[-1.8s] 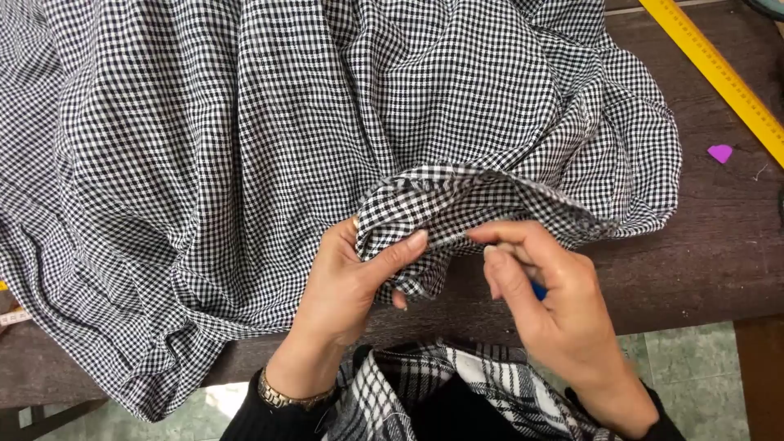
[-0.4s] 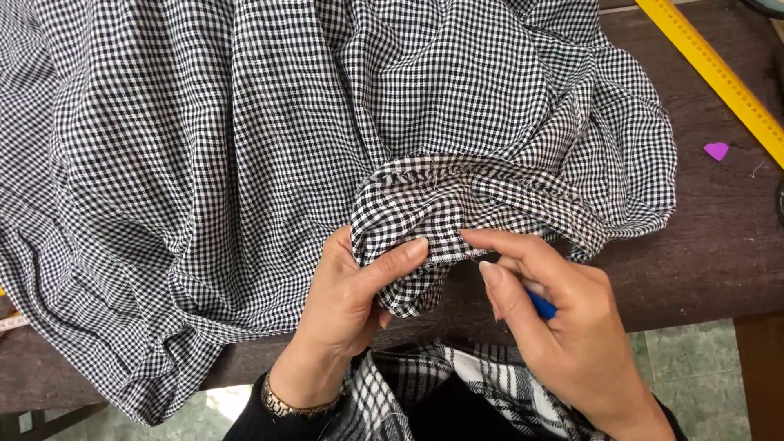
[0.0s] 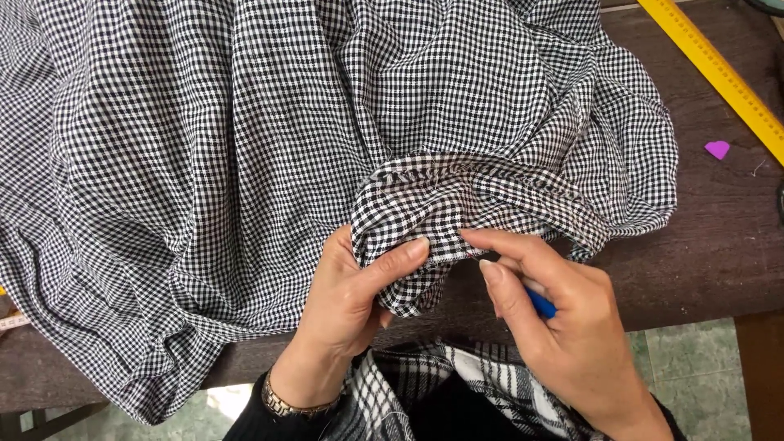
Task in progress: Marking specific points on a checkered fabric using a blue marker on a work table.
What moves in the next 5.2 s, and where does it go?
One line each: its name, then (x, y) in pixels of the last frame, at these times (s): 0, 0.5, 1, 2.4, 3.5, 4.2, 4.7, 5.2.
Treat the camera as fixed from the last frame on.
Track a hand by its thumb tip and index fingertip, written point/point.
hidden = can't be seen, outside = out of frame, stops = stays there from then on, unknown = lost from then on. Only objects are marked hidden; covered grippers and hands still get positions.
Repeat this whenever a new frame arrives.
left hand: (426, 246)/(422, 245) (431, 246)/(427, 241) (427, 244)/(422, 233) (429, 244)/(423, 237) (430, 245)/(427, 246) (429, 244)/(428, 241) (435, 247)/(432, 244) (436, 249)/(436, 232)
right hand: (487, 271)/(467, 236) (488, 264)/(476, 232) (484, 269)/(472, 230) (485, 269)/(474, 230) (485, 268)/(475, 230) (483, 269)/(470, 231) (487, 264)/(481, 233) (487, 267)/(483, 235)

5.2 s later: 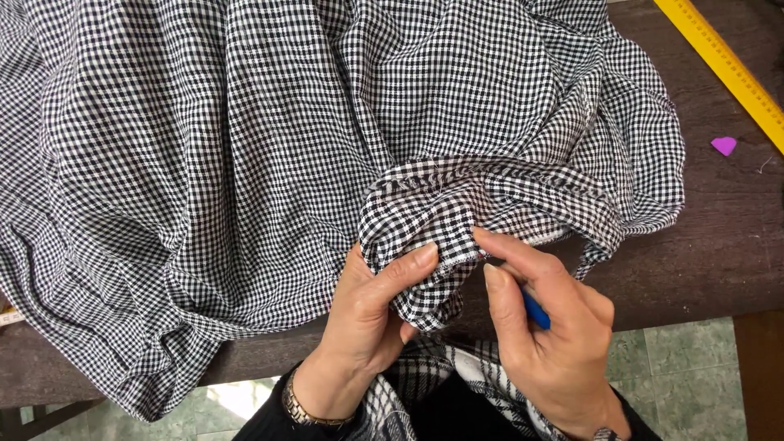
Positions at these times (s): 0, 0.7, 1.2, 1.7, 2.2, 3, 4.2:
blue-handled seam ripper: (530, 304) (533, 308) (536, 310) (522, 298) (508, 286) (552, 205) (512, 296)
left hand: (439, 249)/(439, 232) (449, 258)/(447, 257) (446, 258)/(441, 246) (468, 268)/(451, 276) (429, 243)/(442, 263) (402, 225)/(423, 221) (357, 247)/(390, 268)
right hand: (492, 269)/(488, 235) (494, 269)/(493, 241) (496, 271)/(486, 229) (518, 240)/(491, 253) (456, 278)/(458, 243) (522, 193)/(521, 197) (467, 275)/(453, 237)

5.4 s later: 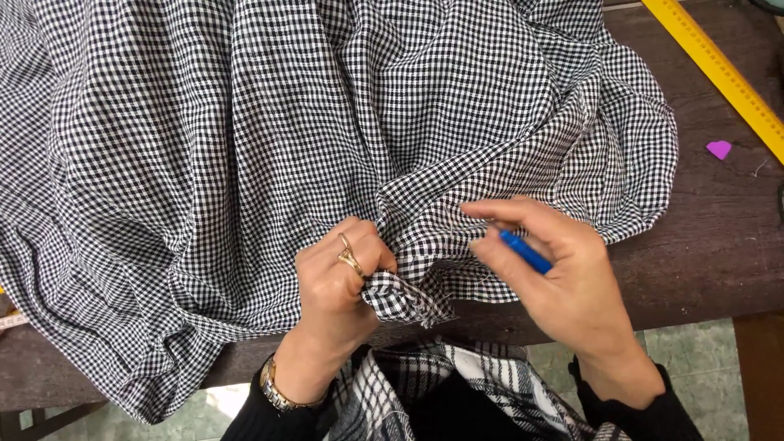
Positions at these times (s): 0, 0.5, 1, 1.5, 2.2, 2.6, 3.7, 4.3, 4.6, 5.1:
blue-handled seam ripper: (522, 250) (555, 229) (506, 247) (538, 236) (537, 234) (529, 218) (522, 304) stops
left hand: (354, 258)/(384, 274) (355, 237)/(369, 270) (351, 241)/(372, 270) (368, 240)/(372, 274) (427, 217)/(445, 222) (413, 226)/(445, 248) (408, 239)/(434, 261) (419, 250)/(446, 257) (417, 247)/(440, 258) (413, 250)/(439, 259)
right hand: (473, 246)/(462, 211) (513, 215)/(516, 219) (439, 269)/(444, 228) (496, 224)/(498, 229) (494, 222)/(494, 239) (537, 217)/(503, 202) (481, 280)/(469, 257) stops

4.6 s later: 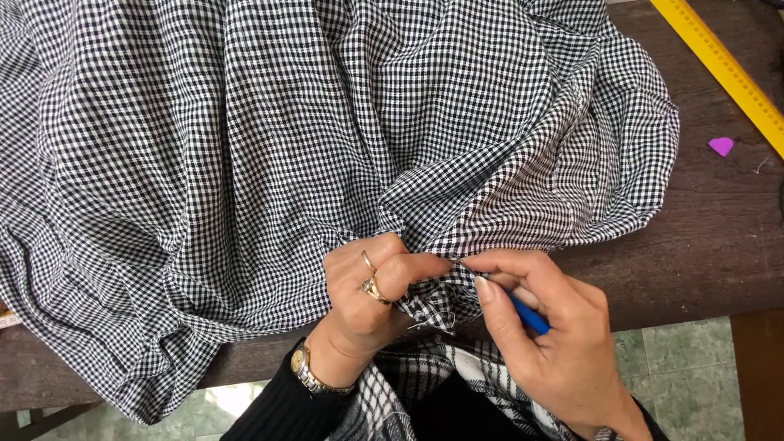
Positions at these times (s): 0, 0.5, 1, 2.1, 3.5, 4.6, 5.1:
blue-handled seam ripper: (523, 311) (521, 312) (520, 315) (507, 297) (517, 312) (499, 310) (501, 310)
left hand: (416, 250)/(440, 260) (413, 252)/(439, 261) (414, 255)/(441, 264) (430, 283)/(435, 258) (404, 256)/(431, 260) (406, 256)/(423, 260) (411, 285)/(418, 263)
right hand: (482, 285)/(470, 263) (479, 287)/(468, 265) (477, 288)/(468, 269) (465, 277)/(451, 232) (473, 282)/(459, 240) (462, 279)/(455, 246) (463, 279)/(457, 247)

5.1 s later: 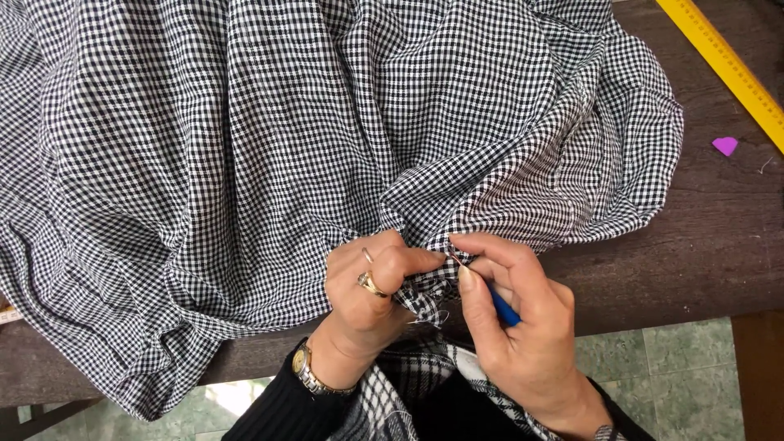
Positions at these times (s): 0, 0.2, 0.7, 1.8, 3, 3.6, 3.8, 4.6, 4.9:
blue-handled seam ripper: (501, 305) (501, 304) hidden (490, 247) (583, 229) (661, 161) (604, 325) (547, 318) (545, 318)
left hand: (411, 279)/(418, 258) (415, 262)/(433, 259) (444, 260)/(438, 273) (418, 247)/(406, 282) (377, 224)/(380, 257) (472, 276)/(471, 298) (450, 236)/(439, 291) stops
right hand: (463, 274)/(457, 242) (465, 273)/(455, 235) (481, 257)/(455, 237) (431, 282)/(417, 258) (544, 212)/(549, 210) (616, 130)/(609, 101) (541, 280)/(508, 247) (495, 299)/(478, 261) (494, 301)/(472, 262)

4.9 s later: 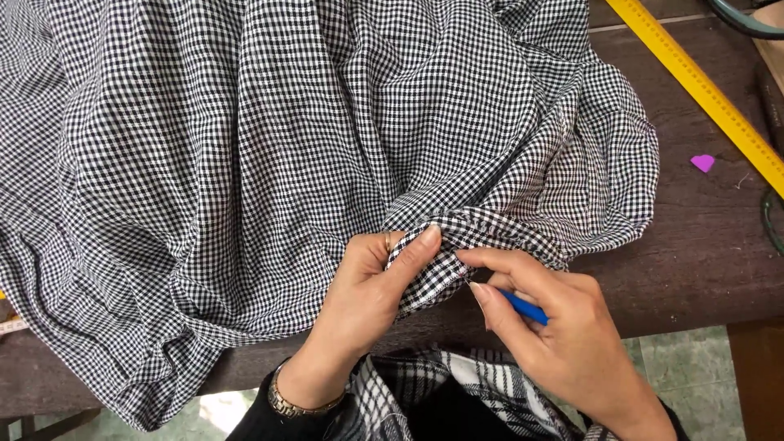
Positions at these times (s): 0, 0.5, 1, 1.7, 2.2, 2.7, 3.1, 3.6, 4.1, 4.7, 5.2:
black and white checkered fabric: (339, 165) (339, 167) (335, 166) (335, 164) (336, 164) (335, 164) (336, 164) (338, 164) (334, 167) (332, 163) (347, 117)
blue-handled seam ripper: (522, 306) (535, 294) (562, 248) (518, 260) (510, 260) (515, 262) (500, 276) (499, 260) (547, 275) (572, 191) (557, 188)
left hand: (439, 234)/(429, 287) (440, 235)/(429, 286) (432, 233)/(383, 283) (430, 233)/(383, 284) (431, 232)/(412, 284) (426, 231)/(388, 279) (445, 258)/(447, 272) (432, 251)/(436, 263) (423, 260)/(426, 228) (466, 251)/(465, 250) (468, 220)/(475, 212)
right hand: (477, 293)/(457, 258) (488, 276)/(476, 253) (522, 233)/(520, 235) (472, 268)/(475, 257) (454, 296)/(455, 239) (473, 261)/(479, 261) (459, 272)/(455, 257) (467, 255)/(461, 258) (480, 274)/(518, 221) (530, 201)/(514, 207) (530, 203)/(517, 170)

